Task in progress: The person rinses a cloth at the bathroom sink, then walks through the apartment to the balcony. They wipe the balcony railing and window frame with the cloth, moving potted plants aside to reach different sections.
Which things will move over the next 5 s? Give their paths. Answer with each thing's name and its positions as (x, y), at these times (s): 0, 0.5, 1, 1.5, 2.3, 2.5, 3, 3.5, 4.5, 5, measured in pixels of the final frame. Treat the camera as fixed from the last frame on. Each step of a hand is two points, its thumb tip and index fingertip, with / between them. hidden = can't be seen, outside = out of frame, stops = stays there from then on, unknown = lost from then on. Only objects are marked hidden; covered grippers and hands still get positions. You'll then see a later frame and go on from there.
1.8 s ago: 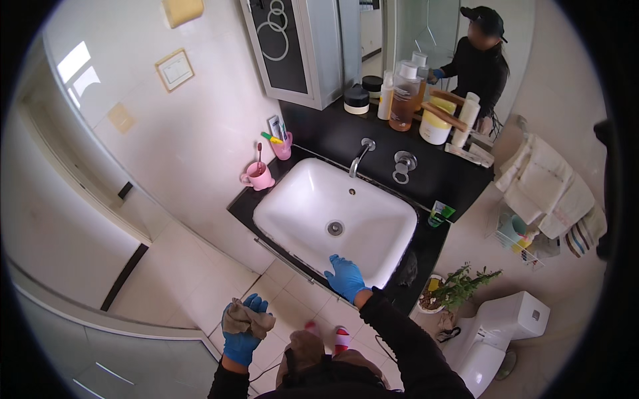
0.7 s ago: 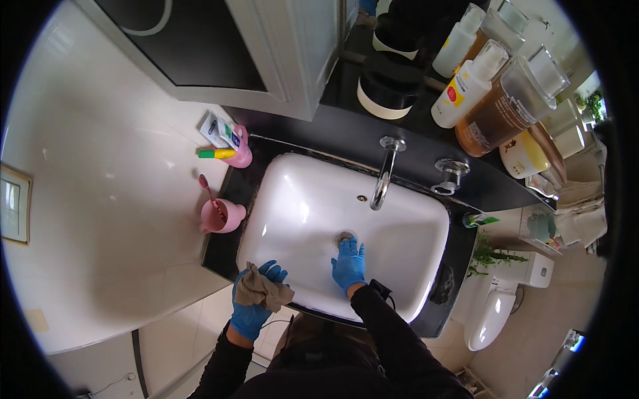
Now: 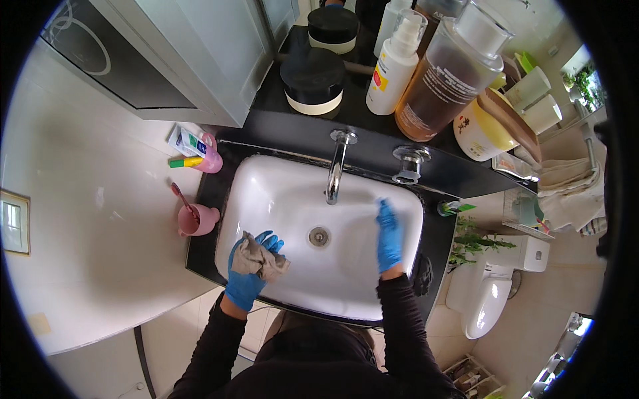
gray-brown cleaning cloth: (259, 259) (303, 241) (323, 224) (324, 223) (324, 220) (324, 219) (321, 219) (322, 223) (312, 220) (310, 222)
chrome faucet handle: (407, 171) (405, 174) (404, 168) (399, 167) (394, 164) (392, 163) (389, 160) (386, 158) stops
left hand: (249, 241)/(268, 236) (294, 221)/(301, 227) (315, 210)/(318, 214) (323, 206)/(324, 211) (323, 208)/(322, 209) (321, 212)/(321, 209) (317, 213)/(319, 209) (328, 222)/(318, 205) (317, 237)/(315, 211) (309, 236)/(303, 208)
right hand: (382, 213)/(378, 202) (423, 183)/(412, 175) (395, 170)/(400, 172) (389, 166)/(395, 177) (387, 164)/(391, 170) (385, 163)/(391, 168) (384, 161)/(390, 166) (381, 159)/(387, 166) stops

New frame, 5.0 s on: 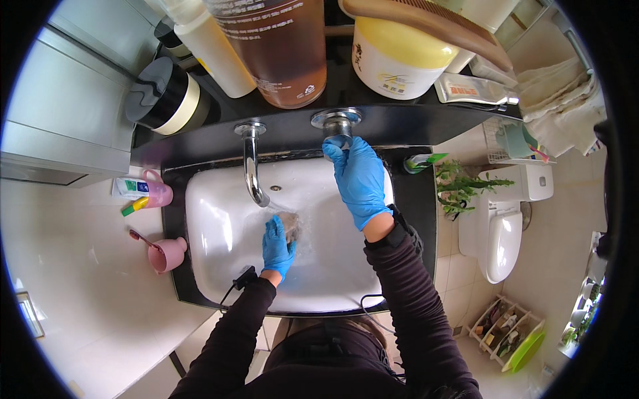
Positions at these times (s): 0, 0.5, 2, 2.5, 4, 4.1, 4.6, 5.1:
gray-brown cleaning cloth: (289, 227) (287, 228) (299, 234) (287, 250) (295, 235) (296, 236) (293, 252) (288, 259)
left hand: (293, 241)/(275, 216) (281, 237)/(277, 224) (284, 242)/(279, 232) (278, 236)/(292, 236) (264, 249)/(271, 246) (272, 251)/(281, 249) (276, 244)/(291, 243) (277, 247)/(299, 253)
right hand: (326, 145)/(339, 154) (342, 151)/(356, 140) (303, 249)/(304, 219) (276, 252)/(274, 245) (309, 237)/(303, 216) (309, 247)/(305, 237) (277, 256)/(290, 243) (275, 262)/(278, 257)

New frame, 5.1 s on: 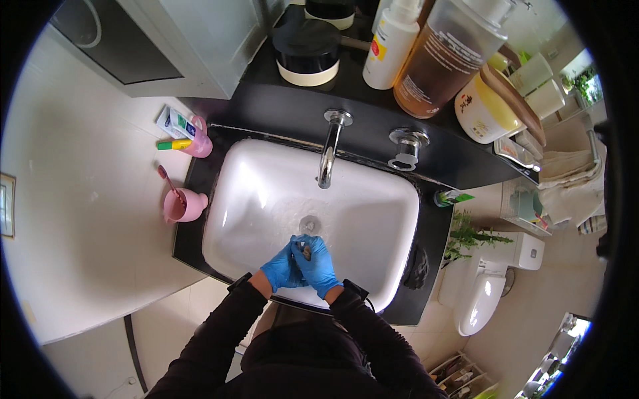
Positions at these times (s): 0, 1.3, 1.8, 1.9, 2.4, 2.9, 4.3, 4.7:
gray-brown cleaning cloth: (305, 249) (320, 257) (313, 272) (315, 272) (331, 255) (328, 250) hidden (336, 249)
left hand: (296, 235)/(313, 247) (290, 230)/(312, 238) (299, 254)/(334, 276) (313, 266)/(334, 278) (335, 273)/(332, 264) (333, 265)/(334, 264) (329, 252)/(328, 247) (330, 252)/(328, 246)
right hand: (293, 248)/(298, 244) (327, 259)/(318, 237) (317, 265)/(302, 251) (316, 261)/(306, 247) (335, 249)/(339, 249) (335, 247)/(328, 236) (338, 245)/(340, 246) (335, 252)/(336, 243)

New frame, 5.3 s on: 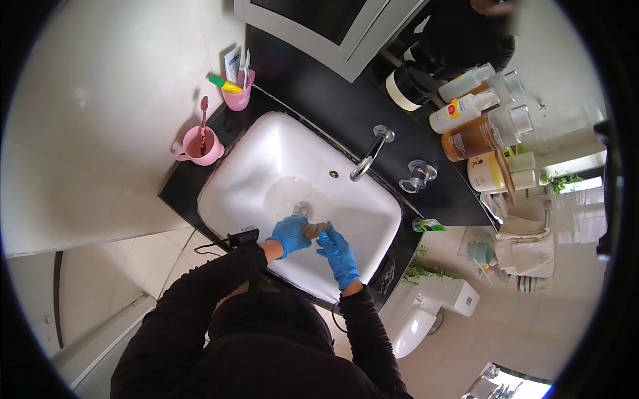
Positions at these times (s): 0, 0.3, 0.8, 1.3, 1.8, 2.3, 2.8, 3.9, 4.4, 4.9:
gray-brown cleaning cloth: (315, 230) (331, 229) (367, 234) (374, 255) (352, 247) (335, 233) (346, 244) (117, 297) (55, 271) (33, 206)
left hand: (310, 243)/(303, 231) (333, 240)/(322, 232) (316, 207)/(321, 204) (355, 252)/(349, 238) (312, 227)/(312, 218) (278, 198)/(281, 190) (294, 223)/(293, 218) (129, 301)/(131, 281) (46, 285)/(51, 264) (28, 214)/(20, 205)
right hand: (321, 236)/(324, 229) (342, 232)/(342, 227) (397, 246)/(395, 233) (397, 252)/(389, 250) (387, 258)/(396, 252) (379, 260)/(385, 257) (400, 260)/(394, 258) (114, 294)/(109, 289) (57, 255)/(58, 258) (35, 208)/(34, 207)

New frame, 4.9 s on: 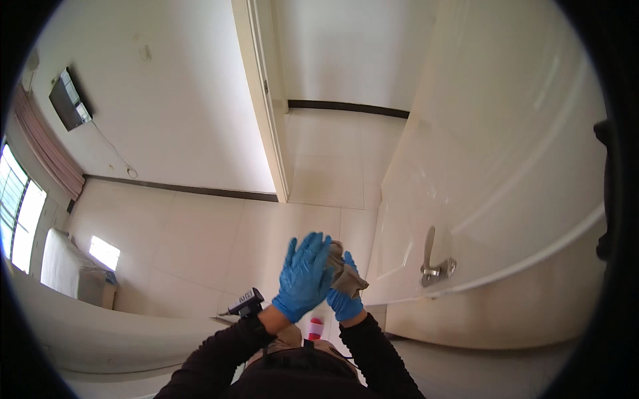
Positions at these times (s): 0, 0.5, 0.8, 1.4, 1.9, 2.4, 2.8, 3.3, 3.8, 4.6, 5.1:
gray-brown cleaning cloth: (342, 271) (322, 162) (326, 109) (340, 85) (370, 74) (411, 85) (440, 94) (472, 109) (492, 119) (523, 142) (528, 142)
left hand: (330, 271)/(327, 241) (325, 160)/(324, 140) (317, 109)/(330, 112) (332, 79)/(344, 83) (366, 67)/(376, 77) (406, 68)/(414, 85) (439, 76)/(446, 90) (477, 95)/(484, 105) (498, 106)/(503, 116) (524, 131)/(524, 138) (530, 144)/(531, 150)
right hand: (331, 264)/(323, 248) (335, 147)/(325, 145) (318, 113)/(322, 107) (342, 85)/(338, 82) (363, 71)/(370, 68) (417, 87)/(415, 85) (433, 94)/(440, 91) (474, 110)/(473, 111) (495, 116)/(493, 114) (526, 144)/(525, 143) (529, 138)/(532, 141)

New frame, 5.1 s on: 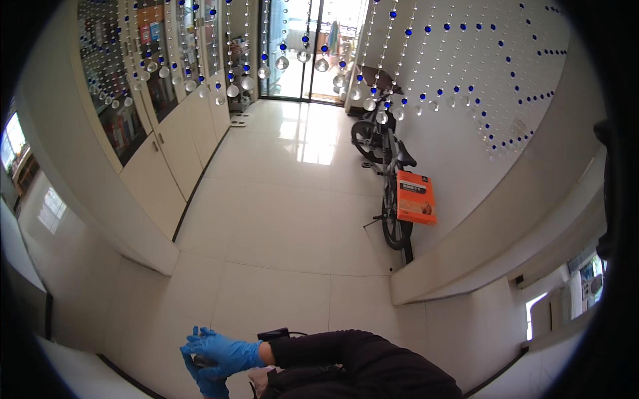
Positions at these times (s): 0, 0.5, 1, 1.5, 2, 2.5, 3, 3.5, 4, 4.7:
gray-brown cleaning cloth: (204, 360) (180, 348) (135, 346) (88, 326) (67, 327) (37, 270) (26, 244) (25, 215) (22, 216) (23, 191)
left hand: (182, 351)/(197, 331) (162, 322)/(184, 323) (132, 332)/(137, 330) (82, 325)/(84, 317) (60, 329)/(60, 329) (33, 271)/(32, 267) (23, 246)/(23, 241) (23, 214)/(24, 211) (20, 218)/(21, 215) (22, 191)/(23, 190)
right hand: (207, 367)/(188, 350) (167, 335)/(171, 324) (120, 330)/(120, 330) (75, 315)/(77, 318) (40, 283)/(41, 286) (28, 243)/(29, 247) (23, 216)/(23, 220) (27, 195)/(27, 198) (18, 191)/(19, 194) (25, 173)/(26, 175)

